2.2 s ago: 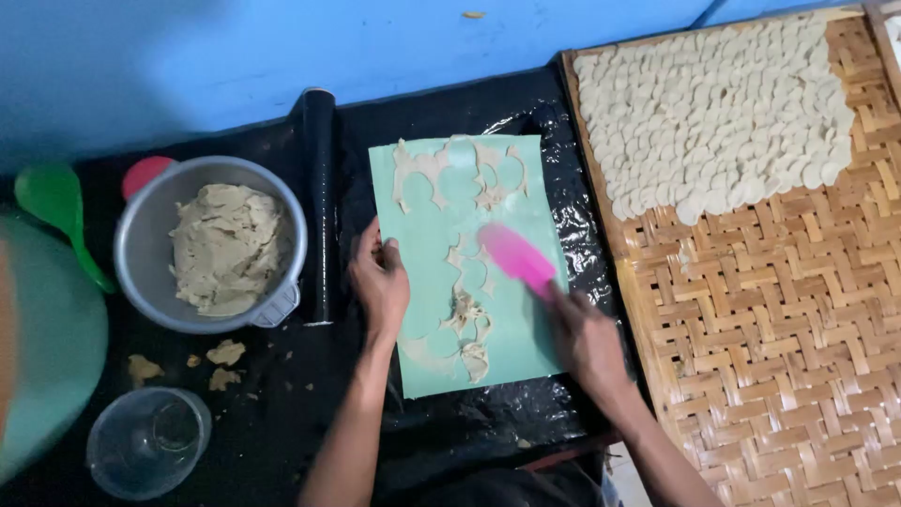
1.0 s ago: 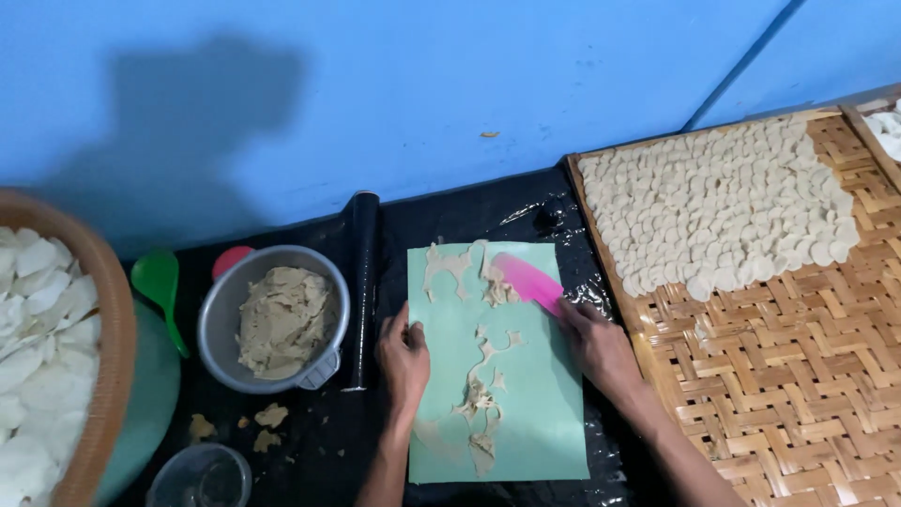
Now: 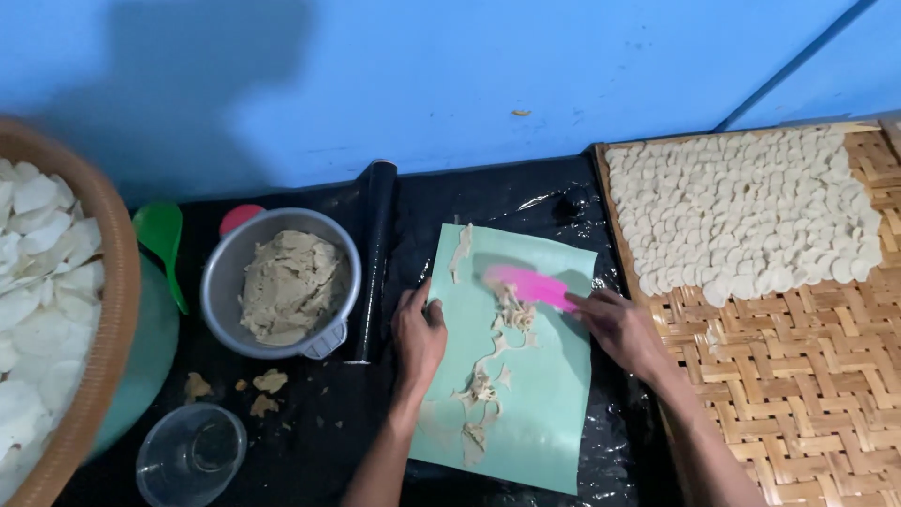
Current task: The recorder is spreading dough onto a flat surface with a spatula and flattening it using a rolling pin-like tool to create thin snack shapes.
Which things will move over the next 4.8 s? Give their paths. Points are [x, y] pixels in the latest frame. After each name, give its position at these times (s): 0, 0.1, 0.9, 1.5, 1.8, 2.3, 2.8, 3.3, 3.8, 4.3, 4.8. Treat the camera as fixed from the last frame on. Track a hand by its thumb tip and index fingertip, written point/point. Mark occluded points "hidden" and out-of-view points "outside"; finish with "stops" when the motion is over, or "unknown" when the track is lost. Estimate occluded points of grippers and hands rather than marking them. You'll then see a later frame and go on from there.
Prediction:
pink spatula: [549, 292] [554, 273] [560, 318] [547, 303] [588, 339] [521, 366] [577, 368] [569, 331] [573, 340] [565, 367] [577, 318]
light green plastic sheet: [504, 356] [502, 356] [514, 321] [511, 311] [510, 311] [511, 304] stops
small portion of beige dough: [496, 345] [496, 344] [500, 326] [498, 325] [493, 344] [488, 339] [509, 324] [502, 318] [503, 321] stops
left hand: [435, 303]/[429, 277] [434, 302]/[430, 279] [439, 278]/[431, 266] [424, 431]/[399, 426] [421, 405]/[428, 398] [424, 404]/[431, 388] stops
right hand: [580, 318]/[568, 295] [582, 308]/[571, 279] [607, 345]/[596, 323] [580, 340]/[569, 313] [625, 386]/[614, 349] [552, 388]/[546, 371] [610, 382]/[594, 406] [598, 370]/[603, 355] [627, 380]/[619, 346] [611, 398]/[618, 399] [610, 360]/[611, 333]

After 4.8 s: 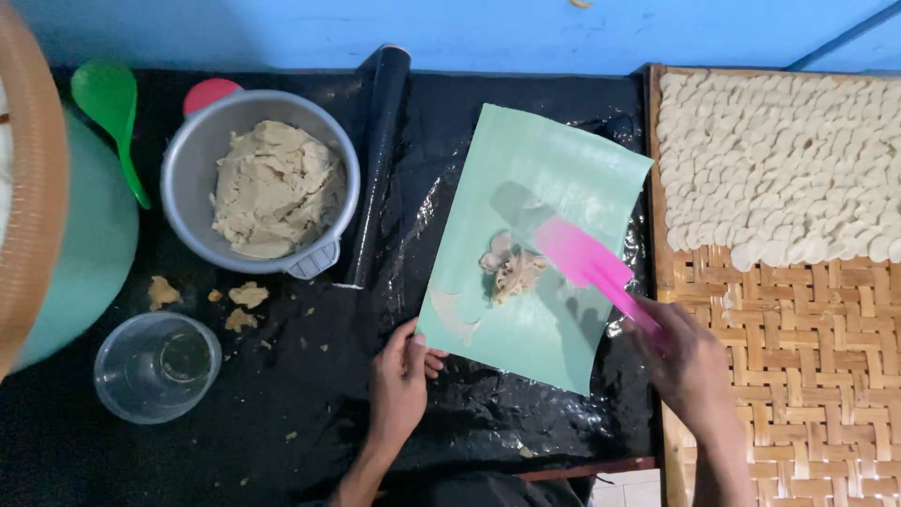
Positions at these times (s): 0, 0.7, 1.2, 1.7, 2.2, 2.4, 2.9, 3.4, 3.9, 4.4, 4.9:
pink spatula: [602, 275] [509, 334] [550, 322] [588, 338] [587, 325] [602, 307] [566, 287] [532, 323] [526, 308] [555, 345] [583, 311]
black rolling pin: [373, 166] [373, 166] [373, 166] [373, 166] [373, 166] [373, 166] [373, 166] [373, 166] [373, 166] [373, 166] [378, 187]
light green plastic sheet: [535, 248] [539, 244] [535, 251] [538, 256] [537, 255] [536, 254] [534, 254] [534, 250] [540, 251] [575, 250] [575, 250]
small portion of beige dough: [512, 269] [512, 269] [509, 270] [516, 276] [512, 274] [512, 274] [512, 275] [496, 278] [496, 288] [527, 289] [528, 257]
left hand: [422, 336]/[430, 321] [421, 334]/[430, 320] [419, 336]/[432, 321] [419, 336]/[429, 320] [417, 337]/[427, 320] [417, 337]/[428, 322] [417, 338]/[429, 323] [416, 337]/[426, 321] [416, 334]/[426, 319] [412, 285]/[389, 252] [383, 281]/[376, 244]
right hand: [631, 325]/[637, 296] [543, 374]/[530, 333] [585, 369]/[567, 357] [626, 384]/[614, 394] [623, 395]/[619, 355] [643, 367]/[642, 339] [590, 339]/[594, 316] [590, 397]/[569, 342] [586, 361]/[566, 313] [610, 380]/[597, 341] [630, 356]/[624, 323]

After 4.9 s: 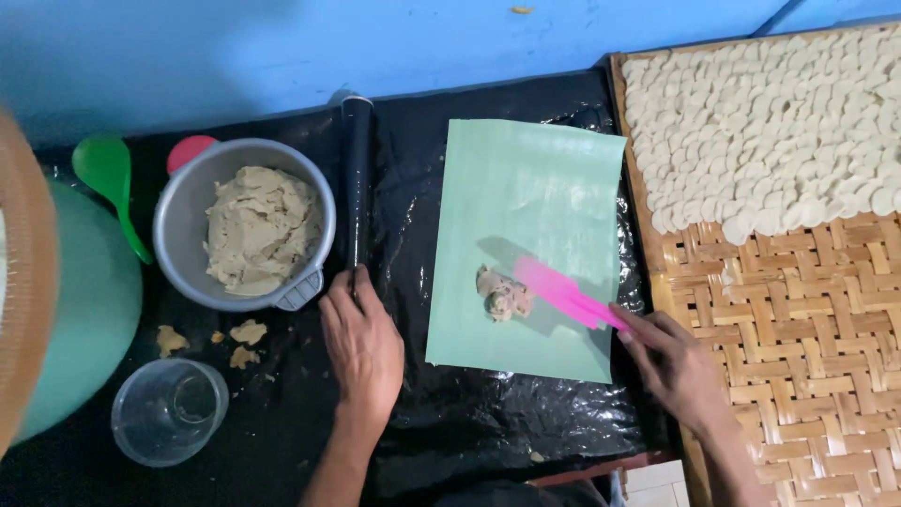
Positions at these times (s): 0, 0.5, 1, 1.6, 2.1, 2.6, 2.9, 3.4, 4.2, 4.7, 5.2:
pink spatula: [574, 300] [604, 252] [660, 204] stops
black rolling pin: [356, 211] [381, 236] [418, 251] [467, 295] [475, 309] [477, 295] [477, 274] [475, 289] [480, 276] [487, 322] [482, 267]
left hand: [370, 301]/[358, 267] [396, 312]/[363, 280] [413, 324]/[378, 281] [436, 316]/[460, 269] [447, 338]/[469, 293] [468, 295]/[449, 249] [472, 227]/[444, 181] [469, 310]/[453, 259] [477, 276]/[449, 222] [457, 343]/[453, 309] [472, 281]/[450, 250]
right hand: [627, 339]/[616, 306] [641, 304]/[638, 269] [594, 305]/[610, 266] [542, 298]/[549, 251] [532, 319]/[542, 272] [530, 284]/[541, 236] [532, 216]/[544, 173] [531, 268]/[544, 228] [528, 243]/[540, 196] [533, 340]/[540, 292] [528, 240]/[540, 206]

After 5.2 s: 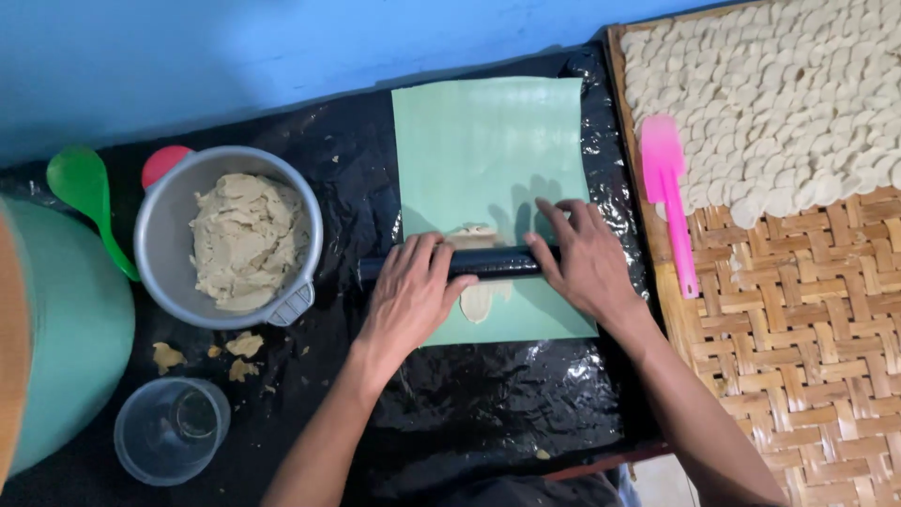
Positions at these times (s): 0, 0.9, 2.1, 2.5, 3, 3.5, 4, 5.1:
black rolling pin: [484, 263] [490, 295] [499, 335] [475, 286] [493, 336] [492, 312] [487, 312] [490, 246]
light green plastic sheet: [494, 211] [494, 211] [494, 211] [506, 220] [504, 299] stops
left hand: [472, 282]/[448, 250] [462, 314]/[441, 273] [459, 366]/[451, 331] [448, 327]/[430, 289] [468, 366]/[459, 324] [476, 274]/[445, 219] [477, 308]/[452, 263] [485, 183]/[448, 131]
right hand: [530, 238]/[543, 200] [544, 300]/[556, 253] [548, 374]/[557, 333] [549, 361]/[531, 331] [546, 357]/[547, 316] [525, 281]/[538, 230] [529, 283]/[548, 234] [514, 170]/[536, 119]

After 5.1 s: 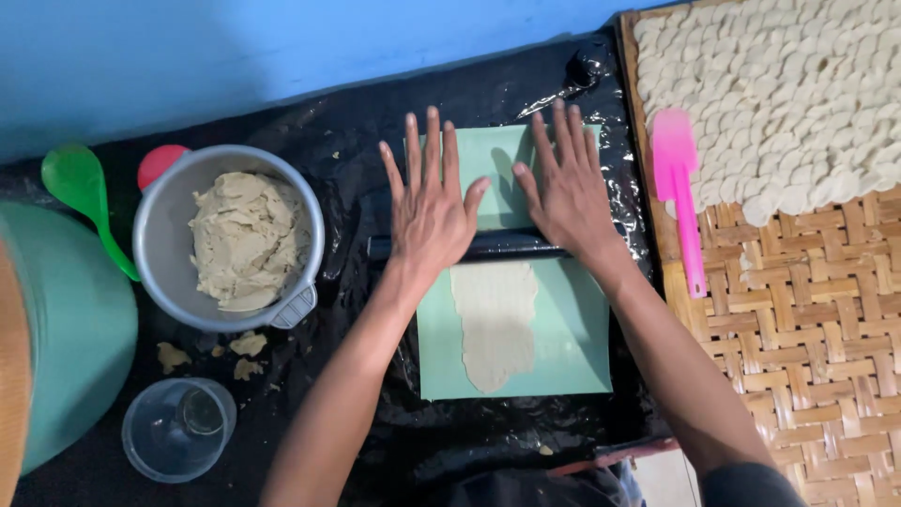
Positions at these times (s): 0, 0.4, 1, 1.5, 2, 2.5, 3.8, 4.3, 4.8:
black rolling pin: [493, 245] [494, 301] [479, 322] [481, 259] [494, 234] [482, 293] [491, 218] [482, 236] [485, 265]
left hand: [488, 182]/[449, 127] [486, 304]/[466, 263] [466, 345]/[453, 308] [475, 244]/[448, 192] [478, 171]/[439, 128] [446, 322]/[455, 284] [477, 237]/[462, 191] [481, 251]/[459, 207] [468, 271]/[442, 217]
right hand: [517, 167]/[539, 114] [513, 194]/[535, 148] [523, 329]/[531, 295] [514, 237]/[520, 186] [515, 166]/[524, 142] [524, 251]/[534, 215] [557, 93]/[555, 86] [517, 180]/[542, 146] [523, 250]/[551, 196]

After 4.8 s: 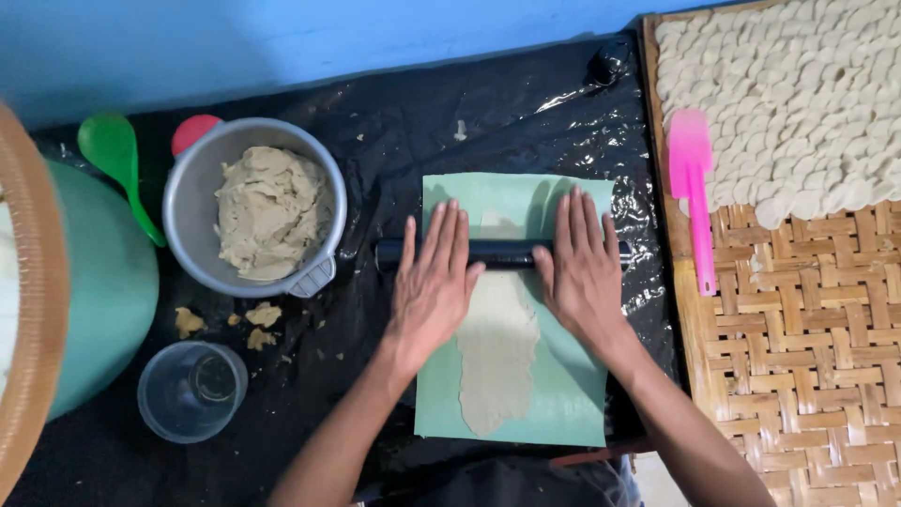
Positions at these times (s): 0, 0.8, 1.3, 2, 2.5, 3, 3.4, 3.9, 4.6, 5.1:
pink spatula: [694, 192] [694, 192] [694, 192] [694, 192] [713, 199] [751, 173] [522, 186] [242, 279] [196, 289] [210, 245]
black rolling pin: [503, 255] [510, 267] [464, 262] [412, 247] [327, 276] [274, 292] stops
left hand: [481, 269]/[459, 214] [479, 215]/[449, 175] [476, 282]/[461, 240] [400, 274]/[367, 255] [382, 284]/[378, 279] [393, 287]/[381, 289] [382, 294]/[375, 278] [281, 289]/[296, 282] [202, 264]/[211, 285] [223, 230]/[227, 239]
right hand: [537, 252]/[567, 199] [542, 192]/[569, 149] [549, 208]/[554, 180] [634, 193]/[684, 157] [706, 255]/[732, 263] [763, 257]/[769, 259] [582, 252]/[580, 249] [339, 369]/[343, 331] [327, 238]/[351, 180] [325, 236]/[358, 179]

